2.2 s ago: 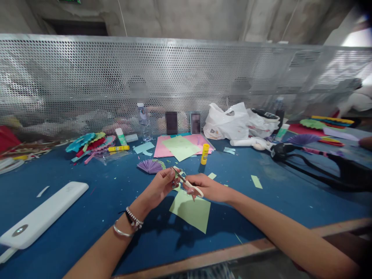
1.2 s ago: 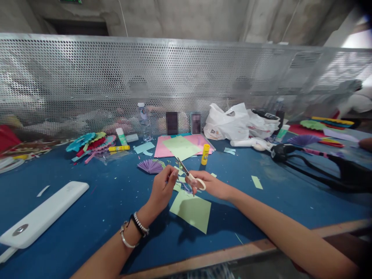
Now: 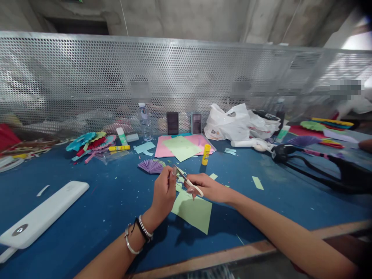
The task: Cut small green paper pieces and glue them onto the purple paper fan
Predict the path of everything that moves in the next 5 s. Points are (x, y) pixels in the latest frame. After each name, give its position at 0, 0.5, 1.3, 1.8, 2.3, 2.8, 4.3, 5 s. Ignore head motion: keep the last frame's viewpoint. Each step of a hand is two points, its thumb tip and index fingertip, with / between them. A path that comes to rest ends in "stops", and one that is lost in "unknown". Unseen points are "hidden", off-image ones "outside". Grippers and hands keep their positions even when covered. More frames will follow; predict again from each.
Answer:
right hand: (186, 191)/(193, 193) (186, 193)/(193, 193) (194, 187)/(193, 185) (197, 185)/(194, 183) (198, 185)/(197, 185) (199, 187)/(197, 188) stops

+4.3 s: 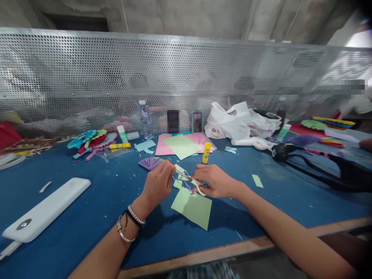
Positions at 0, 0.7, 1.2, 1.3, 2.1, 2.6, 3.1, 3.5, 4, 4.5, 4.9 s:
white-handled scissors: (192, 181) (192, 180) (192, 181) (192, 180) (193, 180) (192, 180) (191, 174) stops
left hand: (171, 172)/(175, 174) (171, 171)/(174, 173) (171, 171)/(174, 175) (171, 172)/(175, 174) (171, 171)/(174, 173) (172, 171)/(174, 174) (169, 164)/(171, 166) (173, 163)/(173, 167) (175, 165)/(174, 169) (175, 165)/(176, 165) (176, 166)/(177, 166)
right hand: (202, 185)/(198, 186) (201, 183)/(198, 185) (201, 186)/(198, 185) (201, 186)/(198, 185) (201, 184)/(199, 184) (201, 186)/(197, 184) (200, 180)/(199, 179) (197, 181)/(197, 177) stops

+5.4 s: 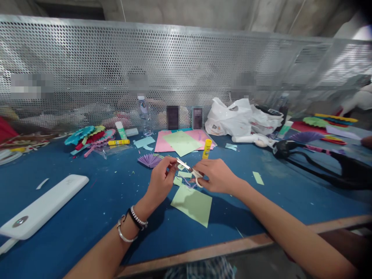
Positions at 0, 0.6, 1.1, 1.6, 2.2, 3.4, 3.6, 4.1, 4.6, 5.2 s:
white-handled scissors: (191, 170) (192, 171) (192, 172) (192, 172) (192, 172) (190, 169) (191, 168) (193, 172) (194, 161) (196, 162)
small green paper piece: (178, 162) (179, 163) (179, 163) (178, 163) (178, 163) (178, 161) (177, 161) (190, 191) (187, 186) (182, 172)
left hand: (177, 166)/(179, 164) (176, 167)/(179, 166) (176, 167)/(179, 168) (176, 167)/(178, 168) (175, 168)/(178, 167) (177, 164)/(180, 163) (175, 162)/(179, 161) (185, 190)/(181, 192) (188, 187)/(186, 185) (186, 176)/(185, 176)
right hand: (199, 178)/(198, 175) (199, 179)/(199, 175) (202, 180)/(200, 177) (202, 178)/(200, 178) (202, 178)/(200, 178) (196, 176)/(195, 172) (197, 174)/(196, 171) (195, 179)/(194, 183) (197, 167)/(198, 165) (193, 166)/(194, 167)

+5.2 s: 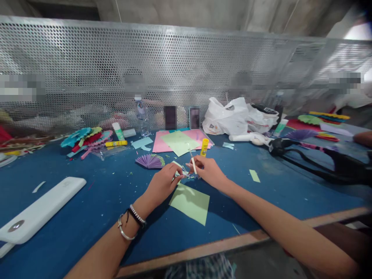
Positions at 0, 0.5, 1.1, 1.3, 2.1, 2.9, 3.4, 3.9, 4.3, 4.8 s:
white-handled scissors: (193, 162) (194, 160) (197, 157) (195, 160) (194, 161) (195, 160) (195, 159) (187, 174) stops
small green paper piece: (180, 172) (181, 167) (180, 166) (177, 163) (182, 166) (183, 168) (181, 166) (177, 164) stops
left hand: (183, 176)/(182, 176) (181, 173)/(180, 172) (177, 164)/(177, 164) (175, 163)/(176, 161) (180, 171)/(184, 162) (183, 169)/(185, 176) (180, 165)/(183, 171) (175, 164)/(177, 170) stops
right hand: (190, 166)/(191, 167) (187, 169)/(188, 167) (189, 166)/(189, 164) (188, 168)/(188, 166) (191, 166)/(186, 165) (189, 166)/(186, 167) (188, 165)/(186, 165) (183, 187)/(186, 187) (183, 187)/(187, 188) (182, 187)/(192, 188)

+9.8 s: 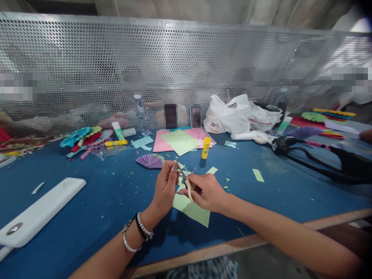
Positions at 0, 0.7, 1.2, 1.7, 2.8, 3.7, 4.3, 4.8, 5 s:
white-handled scissors: (187, 179) (186, 179) (186, 178) (186, 179) (190, 168) (187, 174) (187, 174) (187, 174) hidden
small green paper piece: (176, 167) (175, 166) (173, 168) (172, 168) (168, 161) (182, 165) (179, 165) stops
left hand: (175, 168)/(177, 174) (174, 167)/(177, 172) (173, 168)/(177, 171) (173, 169)/(178, 173) (170, 160)/(170, 167) (183, 167)/(184, 175) (181, 168)/(183, 174) (181, 172)/(179, 173) (180, 173)/(179, 173)
right hand: (187, 190)/(195, 191) (183, 192)/(192, 191) (192, 189)/(195, 191) (193, 190)/(197, 193) (191, 172)/(190, 157) (185, 164)/(180, 163) (186, 165)/(180, 164) (185, 168)/(183, 169) (185, 170)/(181, 171)

